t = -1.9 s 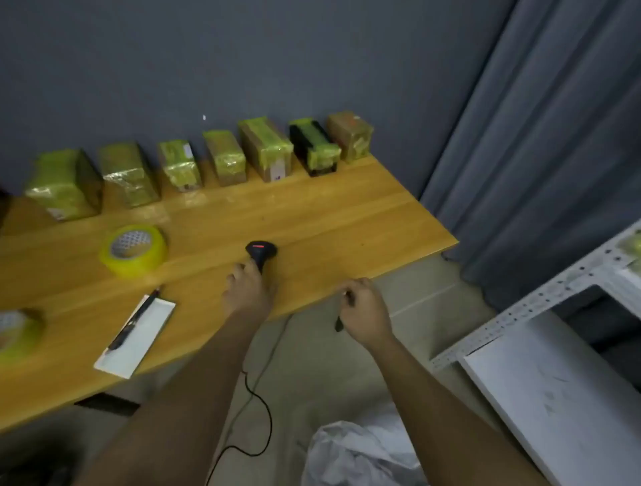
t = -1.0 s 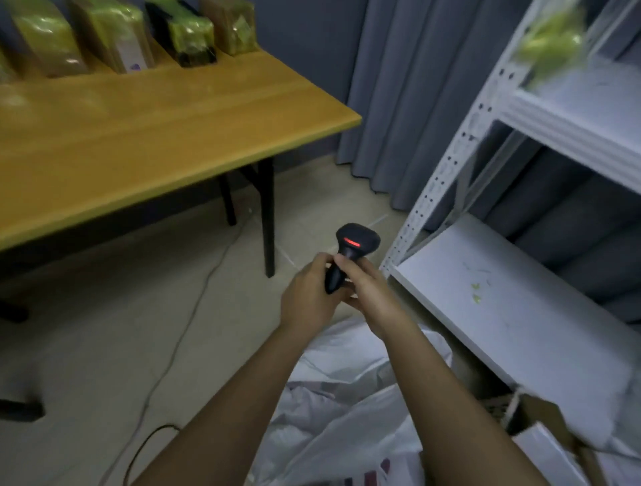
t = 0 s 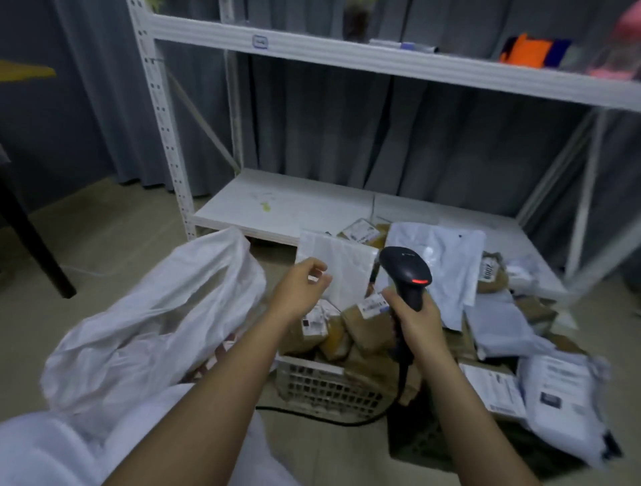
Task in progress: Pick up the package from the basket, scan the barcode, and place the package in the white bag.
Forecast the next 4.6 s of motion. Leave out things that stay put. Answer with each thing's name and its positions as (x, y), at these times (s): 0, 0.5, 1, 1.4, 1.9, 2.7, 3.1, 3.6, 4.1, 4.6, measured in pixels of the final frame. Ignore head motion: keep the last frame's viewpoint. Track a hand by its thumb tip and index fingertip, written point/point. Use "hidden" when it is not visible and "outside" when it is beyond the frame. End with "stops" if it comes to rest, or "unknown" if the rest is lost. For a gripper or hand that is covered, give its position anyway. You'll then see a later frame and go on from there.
black handheld barcode scanner: (407, 281) (418, 304) (417, 302) (395, 294) (386, 297) (292, 269) (227, 269) (234, 272) (247, 278) (229, 290)
small brown box with blue-marked label: (371, 321) (376, 322) (373, 319) (345, 277) (324, 263) (208, 257) (160, 308) (205, 301) (194, 318) (194, 318)
left hand: (331, 273)/(327, 268) (365, 311)/(345, 304) (362, 299)/(353, 299) (326, 276)/(317, 263) (299, 265)/(291, 252) (174, 264)/(161, 253) (129, 307)/(116, 295) (172, 295)/(170, 287) (208, 317)/(206, 311) (198, 332)/(204, 323)
right hand: (384, 291)/(391, 291) (403, 314)/(409, 307) (402, 312)/(409, 304) (382, 305)/(389, 293) (366, 318)/(382, 327) (272, 293)/(280, 293) (207, 286)/(214, 284) (217, 289)/(227, 281) (228, 294)/(242, 286) (223, 313)/(231, 298)

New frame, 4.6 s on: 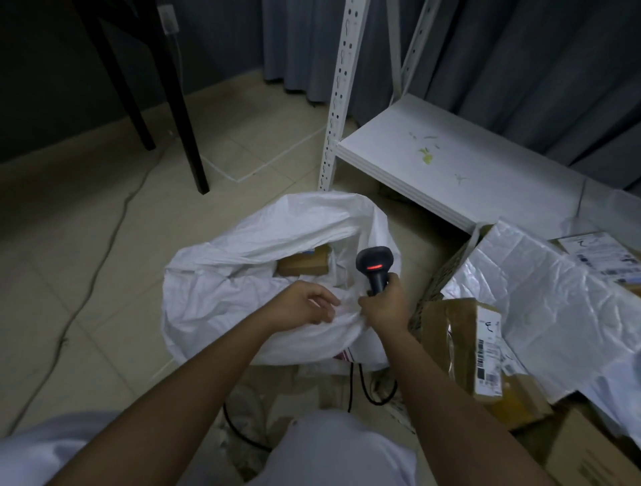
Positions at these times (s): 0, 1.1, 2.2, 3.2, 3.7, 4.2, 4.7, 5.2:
black handheld barcode scanner: (376, 270) (398, 218) (356, 221) (330, 133) (346, 128) (412, 94) (425, 163) (423, 172)
large white woven sack: (280, 286) (295, 262) (278, 281) (274, 269) (282, 257) (280, 242) (311, 244) (311, 250)
left hand: (329, 316)/(339, 307) (306, 202)/(301, 202) (245, 126)/(250, 135) (305, 150)/(293, 156) (279, 94)/(284, 115) (237, 53)/(241, 68) (312, 124)/(318, 104) (346, 156)/(340, 154)
right hand: (361, 298)/(374, 281) (377, 235)/(384, 225) (335, 252)/(357, 229) (309, 167)/(321, 155) (310, 159)/(337, 143) (369, 123)/(382, 114) (395, 171)/(403, 180) (384, 195)/(414, 185)

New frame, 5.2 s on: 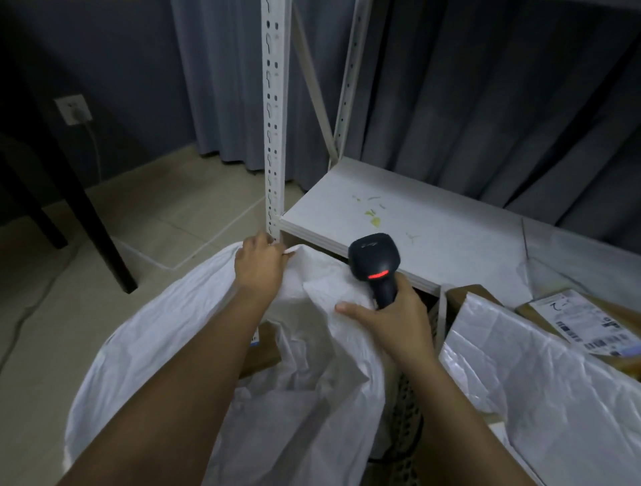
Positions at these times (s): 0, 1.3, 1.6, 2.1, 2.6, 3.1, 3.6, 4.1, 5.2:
black handheld barcode scanner: (377, 269) (498, 340) outside outside outside outside outside outside outside
large white woven sack: (260, 371) (228, 400) stops
brown box marked 2-3: outside outside outside outside (485, 479) outside (440, 433) (457, 461) (347, 333)
left hand: (286, 248)/(280, 244) (368, 323)/(363, 281) (508, 472)/(470, 408) outside/(432, 397) (499, 451)/(442, 402) outside/(412, 440) (428, 482)/(361, 395) outside/(441, 472) (388, 394)/(350, 368)
right hand: (337, 304)/(369, 284) (456, 354)/(466, 355) outside outside outside outside outside (578, 449)/(631, 416) outside

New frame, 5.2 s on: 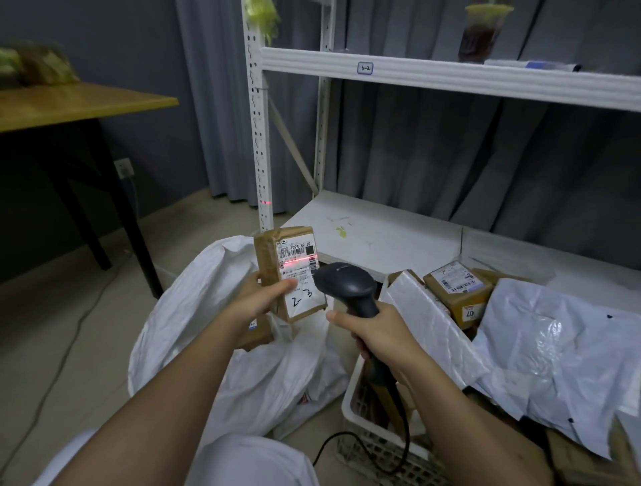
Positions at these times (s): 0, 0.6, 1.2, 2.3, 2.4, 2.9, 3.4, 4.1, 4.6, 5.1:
black handheld barcode scanner: (352, 291) (327, 286) (383, 301) (488, 374) (483, 374) (457, 356) (462, 322) (442, 309) (402, 341) (400, 340)
brown box marked 2-3: (291, 274) (264, 281) hidden (268, 330) stops
long yellow-brown box marked 1-2: (389, 403) (389, 403) (389, 403) (397, 389) (394, 389) (394, 319) (379, 309) (366, 327) (336, 313) (310, 315)
left hand: (296, 279)/(282, 274) (264, 289)/(246, 282) (287, 307)/(276, 289) (441, 392)/(388, 364) (427, 391)/(384, 367) (401, 346)/(397, 329) (353, 299)/(323, 290) (350, 326)/(329, 298) (326, 309)/(296, 297) (308, 301)/(269, 310)
right hand: (328, 313)/(352, 321) (304, 308)/(318, 315) (361, 313)/(365, 320) (466, 387)/(473, 395) (461, 388)/(468, 395) (429, 356)/(438, 355) (428, 325)/(437, 325) (423, 305)/(425, 312) (382, 365)/(397, 374) (379, 361)/(389, 366)

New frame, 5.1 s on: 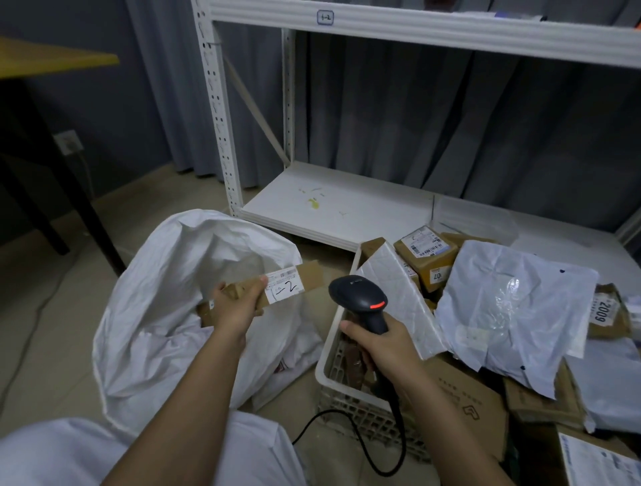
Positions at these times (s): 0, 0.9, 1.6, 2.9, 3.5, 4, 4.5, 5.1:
black handheld barcode scanner: (362, 303) (497, 370) (521, 418) (437, 276) (381, 309) (388, 314) (366, 307) (412, 315)
long yellow-brown box marked 1-2: (277, 286) (268, 308) stops
flat brown taped box with large label: (463, 406) (463, 406) (448, 407) (371, 289) (328, 285) (332, 289) (283, 283) (240, 279)
left hand: (270, 270)/(233, 283) (403, 339)/(385, 315) (426, 386)/(402, 364) (360, 292)/(340, 294) (326, 294)/(313, 285) (328, 298)/(314, 286) (281, 289)/(255, 289) (310, 296)/(301, 277)
right hand: (342, 324)/(352, 329) (462, 388)/(477, 384) (486, 429)/(504, 419) (393, 296)/(417, 274) (360, 335)/(372, 323) (365, 333)/(385, 346) (341, 327)/(354, 335) (389, 328)/(397, 334)

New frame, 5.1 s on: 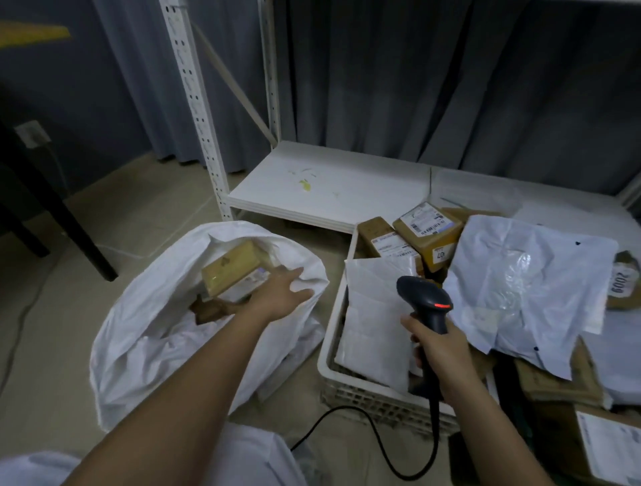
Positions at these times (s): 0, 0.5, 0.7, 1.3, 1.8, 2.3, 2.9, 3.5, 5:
black handheld barcode scanner: (427, 304) (443, 305) (450, 306) (433, 304) (431, 299) (432, 298) (393, 315) (376, 304) (338, 243)
large white woven sack: (205, 321) (205, 321) (205, 321) (205, 321) (205, 321) (205, 321) (205, 321) (205, 321) (219, 313)
flat brown taped box with large label: (237, 272) (234, 299) (234, 299) (234, 299) (234, 299) (234, 299) (234, 299) (234, 299) hidden
white bubble mailer: (379, 319) (391, 312) (390, 308) (385, 283) (357, 280) (353, 292) (341, 280) (293, 267) (231, 267)
left hand: (314, 289)/(303, 268) (414, 327)/(386, 300) (429, 344)/(390, 311) (369, 287)/(370, 281) (309, 281)/(314, 269) (312, 272)/(303, 272) (302, 282)/(293, 270) (256, 272)/(248, 261) (272, 279)/(277, 263)
right hand: (402, 319)/(411, 325) (426, 327)/(432, 325) (434, 330)/(441, 323) (412, 323)/(421, 319) (404, 316)/(419, 301) (401, 322)/(417, 300) (372, 342)/(388, 348) (350, 324)/(362, 336) (316, 257)/(328, 250)

